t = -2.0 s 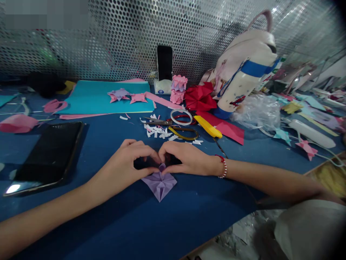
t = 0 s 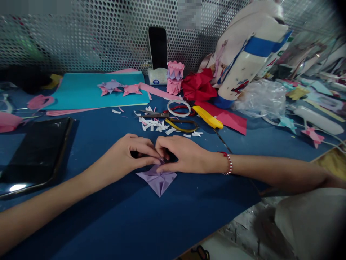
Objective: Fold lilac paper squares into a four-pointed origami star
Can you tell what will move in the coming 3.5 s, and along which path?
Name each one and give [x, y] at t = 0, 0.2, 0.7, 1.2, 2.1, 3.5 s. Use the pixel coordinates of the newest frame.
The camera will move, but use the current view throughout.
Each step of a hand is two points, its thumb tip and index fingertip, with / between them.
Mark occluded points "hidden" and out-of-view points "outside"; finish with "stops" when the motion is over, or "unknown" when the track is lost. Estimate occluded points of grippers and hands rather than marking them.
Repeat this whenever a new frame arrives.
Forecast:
left hand: [161, 157]/[160, 163] [162, 156]/[162, 164] [164, 157]/[162, 165] [161, 156]/[162, 163] [157, 161]/[152, 169] [158, 159]/[155, 166]

